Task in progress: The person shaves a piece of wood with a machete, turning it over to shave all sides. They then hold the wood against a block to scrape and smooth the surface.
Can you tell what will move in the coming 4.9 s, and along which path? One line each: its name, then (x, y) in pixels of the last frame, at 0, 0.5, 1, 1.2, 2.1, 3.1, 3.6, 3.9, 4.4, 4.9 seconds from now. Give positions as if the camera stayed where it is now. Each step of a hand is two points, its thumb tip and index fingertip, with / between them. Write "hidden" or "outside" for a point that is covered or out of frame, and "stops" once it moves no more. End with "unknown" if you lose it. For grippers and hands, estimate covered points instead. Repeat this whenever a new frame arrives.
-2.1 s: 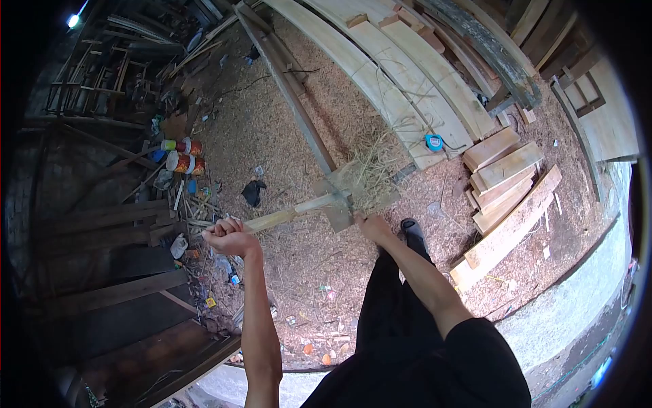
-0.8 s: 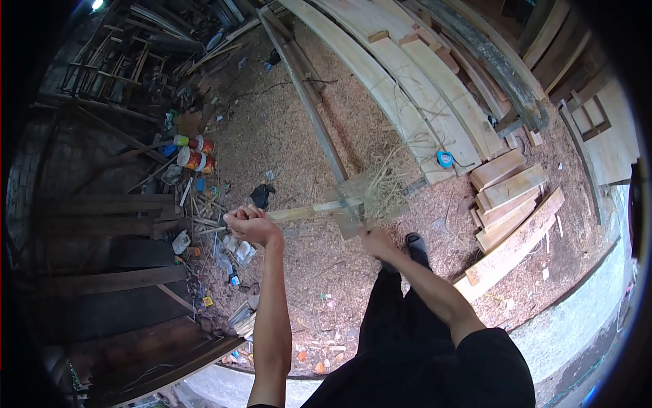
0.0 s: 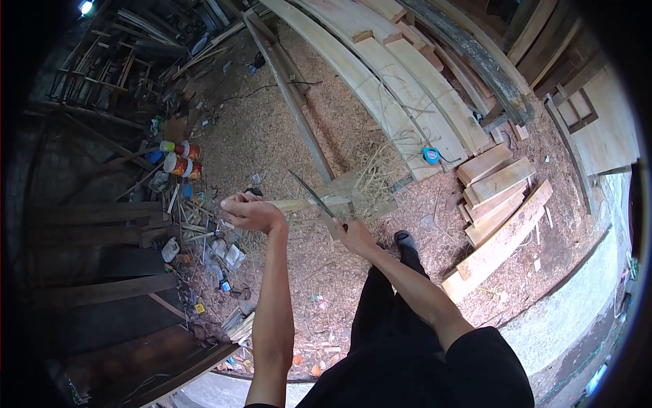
long pale wooden strip: (290, 205) (290, 206) (287, 204) (288, 204) (294, 202) (286, 209) (289, 207) (284, 215) (280, 217) (287, 211)
black-handled machete: (320, 202) (316, 208) (335, 217) (322, 211) (351, 209) (360, 214) (273, 204) (269, 217) (296, 207) (340, 214)
left hand: (221, 202)/(244, 204) (211, 206)/(230, 206) (212, 206)/(228, 202) (210, 205)/(225, 198) (210, 203)/(231, 199) (211, 213)/(222, 214) (212, 205)/(231, 212) (212, 221)/(226, 227) (211, 220)/(230, 226) (225, 203)/(246, 208)
right hand: (335, 220)/(345, 234) (334, 225)/(341, 233) (343, 228)/(348, 236) (347, 227)/(354, 236) (363, 226)/(371, 239) (363, 233)/(372, 241) (298, 224)/(310, 239) (288, 235)/(303, 248) (312, 225)/(319, 236) (351, 224)/(361, 236)

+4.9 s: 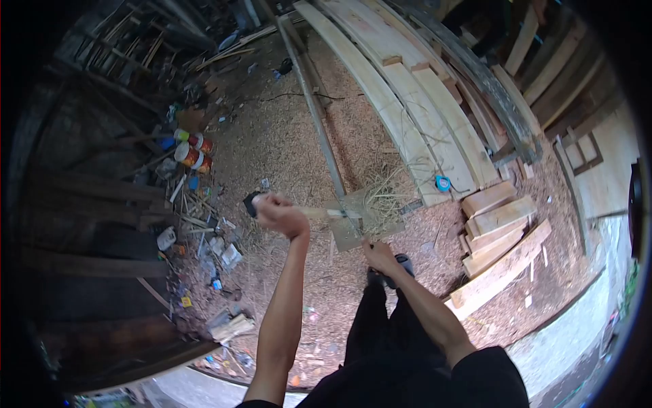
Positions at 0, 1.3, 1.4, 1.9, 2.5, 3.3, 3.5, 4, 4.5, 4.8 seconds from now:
long pale wooden strip: (314, 213) (305, 199) (304, 201) (313, 210) (324, 202) (309, 218) (323, 220) (330, 218) (330, 216) (321, 224)
black-handled machete: (354, 226) (337, 205) (344, 207) (354, 213) (370, 212) (377, 219) (350, 222) (354, 216) (349, 220) (343, 224)
left hand: (254, 196)/(273, 204) (284, 185)/(308, 199) (282, 188)/(304, 202) (256, 203)/(275, 214) (264, 198)/(282, 210) (246, 206)/(270, 210) (267, 211)/(288, 217) (264, 216)/(279, 225) (262, 219)/(279, 227) (246, 234)/(263, 241)
right hand: (364, 237)/(370, 251) (355, 217)/(361, 242) (361, 221)/(369, 242) (366, 221)/(379, 233) (378, 221)/(389, 229) (386, 227)/(397, 237) (354, 224)/(362, 231) (365, 225)/(379, 246) (372, 230)/(377, 244) (364, 232)/(374, 238)

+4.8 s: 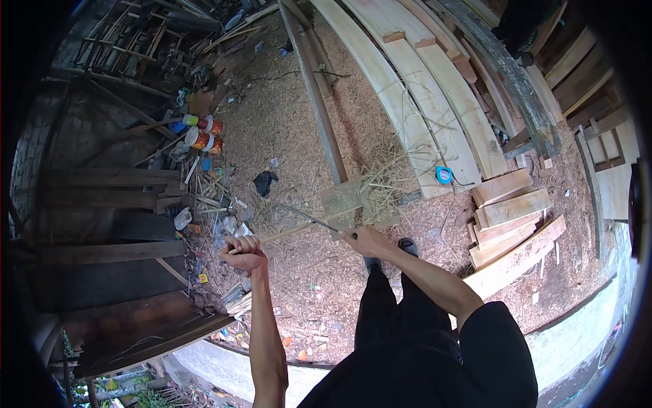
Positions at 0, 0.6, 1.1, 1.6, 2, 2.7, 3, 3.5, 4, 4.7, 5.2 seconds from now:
long pale wooden strip: (293, 230) (287, 230) (272, 227) (313, 205) (271, 177) (292, 140) (266, 183) (237, 188) (229, 203) (270, 232) (270, 250)
black-handled machete: (324, 223) (361, 210) (375, 213) (350, 179) (337, 164) (316, 105) (324, 105) (340, 143) (364, 194) (328, 204) (282, 236)
left hand: (222, 242)/(238, 247) (220, 242)/(236, 247) (216, 228)/(237, 222) (314, 204)/(313, 202) (273, 174)/(266, 166) (288, 170)/(293, 166) (271, 199)/(262, 191) (203, 215)/(196, 199) (226, 196)/(223, 197) (238, 204)/(246, 203) (223, 232)/(246, 240)
right hand: (343, 233)/(357, 237) (373, 221)/(386, 230) (374, 228)/(390, 230) (350, 210)/(364, 216) (335, 194)/(347, 200) (292, 142)/(300, 141) (297, 137)/(302, 136) (318, 136)/(321, 139) (362, 179)/(367, 198) (338, 213)/(351, 231) (297, 249)/(312, 267)

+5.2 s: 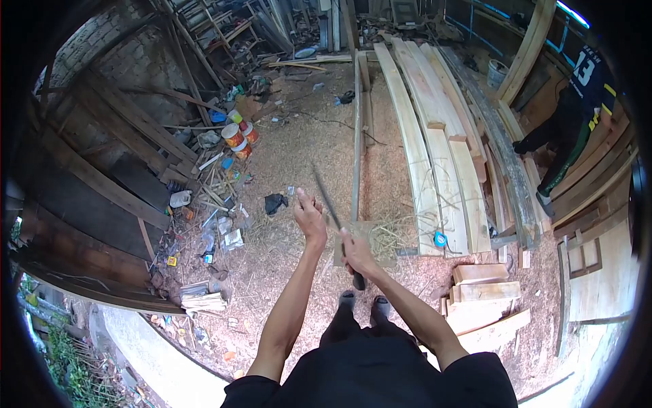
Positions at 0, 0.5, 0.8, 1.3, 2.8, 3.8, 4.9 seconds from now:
long pale wooden strip: (326, 220) (331, 229) (327, 231) (335, 220) (349, 215) (344, 212) (351, 198)
black-handled machete: (335, 217) (325, 232) (325, 232) (343, 233) (352, 214) (354, 227) (375, 232)
left hand: (297, 191)/(310, 206) (285, 204)/(299, 220) (281, 211)/(296, 226) (291, 196)/(304, 211) (308, 182)/(324, 197) (301, 184)/(316, 198) (320, 163)/(333, 180)
right hand: (344, 230)/(345, 251) (336, 239)/(340, 250) (338, 244)/(343, 258) (355, 245)/(361, 262) (363, 232)/(362, 252) (364, 241)/(367, 262) (366, 243)/(375, 251)

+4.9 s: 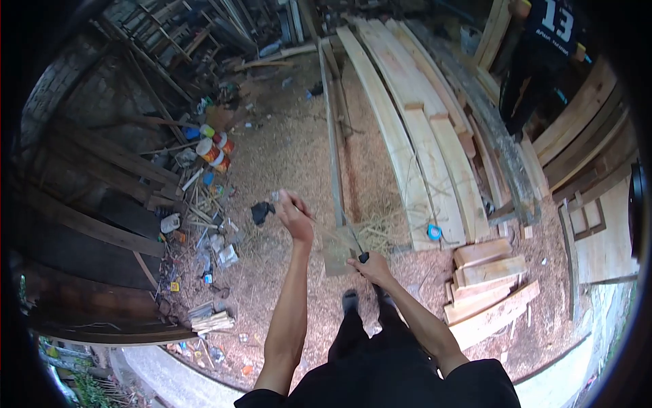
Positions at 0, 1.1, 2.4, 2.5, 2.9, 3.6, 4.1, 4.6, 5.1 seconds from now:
long pale wooden strip: (319, 226) (301, 218) (304, 234) (300, 238) (299, 249) (299, 254) (295, 251) (300, 252) (300, 255)
black-handled machete: (359, 246) (354, 177) (331, 231) (322, 232) (322, 248) (320, 254) (348, 256) (314, 248) (316, 247)
left hand: (276, 195)/(297, 210) (258, 241)/(273, 234) (275, 205)/(283, 204) (266, 203)/(277, 208) (249, 239)/(264, 248) (246, 250)/(262, 256) (231, 245)/(250, 246) (248, 244)/(264, 255) (245, 249)/(263, 258)
right hand: (350, 260)/(362, 265) (335, 191)/(333, 194) (341, 240)/(348, 257) (334, 243)/(342, 261) (331, 260)/(338, 277) (327, 266)/(333, 280) (355, 266)/(361, 284) (327, 259)/(337, 276) (327, 261)/(339, 273)

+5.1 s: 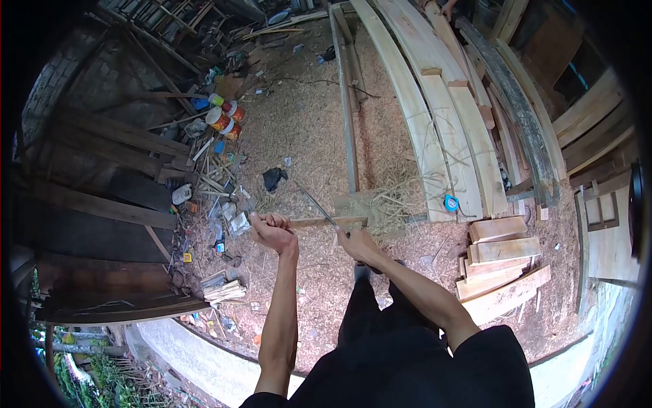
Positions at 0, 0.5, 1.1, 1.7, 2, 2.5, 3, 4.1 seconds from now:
long pale wooden strip: (308, 222) (319, 217) (332, 210) (328, 211) (323, 215) (331, 216) (329, 220) (330, 223)
black-handled machete: (326, 214) (344, 221) (351, 215) (320, 200) (328, 207) (351, 221) (364, 218) (346, 215)
left hand: (249, 217)/(268, 226) (263, 209)/(279, 222) (275, 195)/(292, 209) (264, 203)/(282, 215) (260, 210)/(280, 223) (269, 209)/(282, 221) (259, 217)/(274, 228) (274, 220)/(287, 233)
right hand: (338, 229)/(351, 243) (347, 226)/(354, 243) (365, 231)/(371, 242) (339, 215)/(345, 235) (343, 227)/(351, 243) (362, 229)/(367, 241) (374, 228)/(381, 245) (362, 226)/(367, 245)

